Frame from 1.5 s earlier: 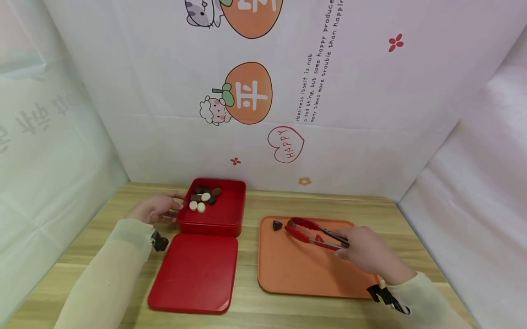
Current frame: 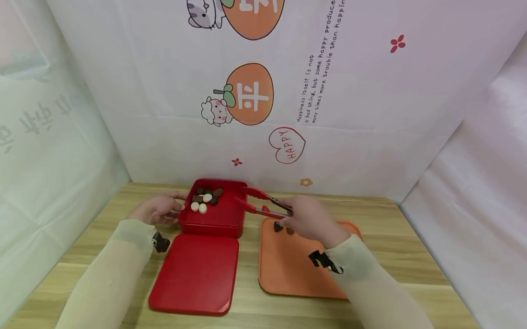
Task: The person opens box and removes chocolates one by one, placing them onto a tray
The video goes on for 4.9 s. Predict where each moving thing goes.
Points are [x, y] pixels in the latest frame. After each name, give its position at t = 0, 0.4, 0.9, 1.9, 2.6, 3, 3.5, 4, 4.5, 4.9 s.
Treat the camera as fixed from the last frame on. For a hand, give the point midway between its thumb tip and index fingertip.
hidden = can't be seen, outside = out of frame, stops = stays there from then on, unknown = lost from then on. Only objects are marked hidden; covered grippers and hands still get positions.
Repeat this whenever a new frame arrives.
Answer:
red kitchen tongs: [260, 204] [236, 203] [230, 204] [228, 202] [232, 200] [240, 202] [258, 210] [257, 209] [244, 210] [240, 210]
dark oval chocolate: [214, 201] [214, 201] [214, 201] [216, 199] [216, 197] [218, 194] [224, 204] [229, 214] stops
right hand: [282, 213] [259, 213] [251, 212] [246, 212] [255, 211] [262, 212] [277, 221] [277, 219] [267, 216] [263, 213]

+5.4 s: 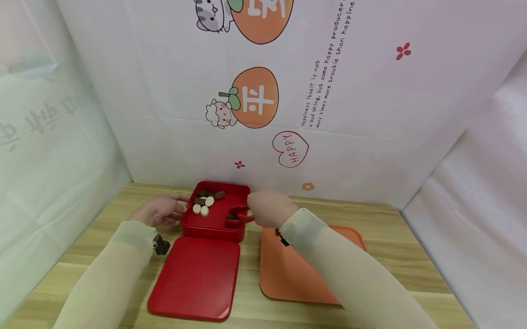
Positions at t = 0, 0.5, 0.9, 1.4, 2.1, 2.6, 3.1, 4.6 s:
red kitchen tongs: [241, 215] [246, 211] [256, 203] [285, 206] [328, 225] [332, 239] [333, 239] [265, 209]
dark oval chocolate: [231, 217] [231, 214] hidden hidden hidden [304, 233] [305, 233] hidden
right hand: [263, 216] [266, 216] [277, 209] [307, 214] [352, 235] [358, 249] [358, 250] [287, 218]

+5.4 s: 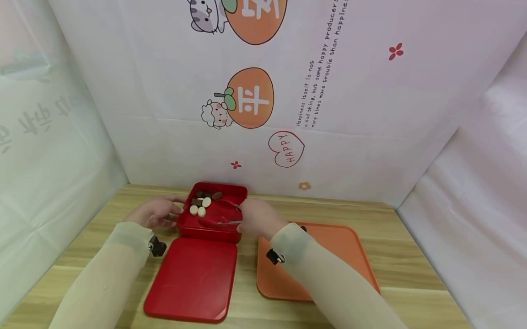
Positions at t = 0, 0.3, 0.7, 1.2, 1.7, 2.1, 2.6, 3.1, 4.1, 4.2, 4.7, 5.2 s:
red kitchen tongs: [225, 215] [221, 215] [218, 215] [217, 214] [218, 214] [219, 214] [225, 209] [266, 206] [335, 239] [337, 240] [336, 244] [338, 245]
white oval chocolate: [202, 212] [202, 212] [202, 212] [204, 209] [206, 210] [206, 211] [210, 204] [243, 194] [311, 221] [313, 223] [312, 229] [315, 230]
right hand: [246, 226] [241, 227] [233, 228] [234, 228] [237, 228] [236, 227] [247, 222] [284, 218] [353, 254] [354, 256] [353, 259] [355, 261]

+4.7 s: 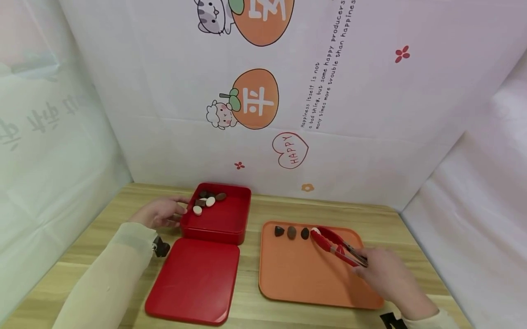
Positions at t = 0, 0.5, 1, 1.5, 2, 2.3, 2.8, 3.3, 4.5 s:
red kitchen tongs: [339, 247] [341, 248] [340, 242] [301, 219] [246, 216] [233, 218] [220, 220] [213, 218] [214, 215]
right hand: [356, 262] [358, 264] [357, 259] [317, 235] [265, 229] [253, 234] [240, 231] [232, 229] [232, 229]

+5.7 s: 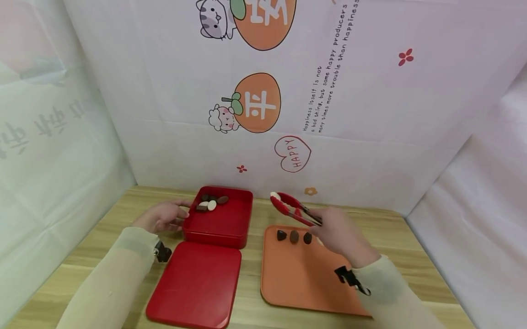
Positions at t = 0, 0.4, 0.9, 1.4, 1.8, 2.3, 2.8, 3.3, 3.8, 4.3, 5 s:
red kitchen tongs: [296, 210] [331, 223] [351, 244] [357, 253] [357, 254] [347, 250] [318, 219] [288, 204] [259, 203] [225, 209] [219, 210]
white oval chocolate: [275, 196] [308, 206] [326, 225] [332, 235] stops
right hand: [312, 222] [348, 238] [369, 259] [376, 269] [377, 270] [367, 261] [331, 235] [302, 220] [274, 219] [242, 224] [235, 222]

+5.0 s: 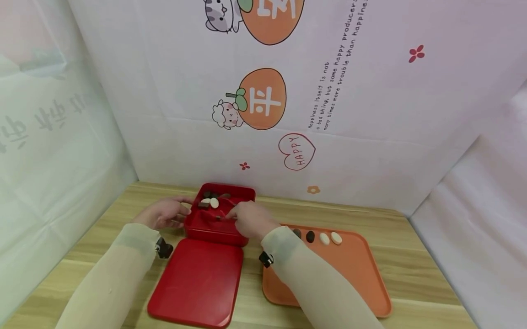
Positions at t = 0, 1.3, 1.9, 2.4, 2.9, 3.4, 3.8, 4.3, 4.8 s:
red kitchen tongs: [221, 208] [228, 213] [249, 206] [291, 212] [339, 236] [375, 254] [376, 257] [376, 258] [371, 248]
white oval chocolate: [214, 203] [215, 207] [231, 196] [269, 197] [314, 216] [348, 231] [351, 237] [351, 239] hidden
right hand: [238, 220] [247, 221] [265, 218] [312, 231] [359, 257] [393, 274] [392, 275] [391, 276] [387, 267]

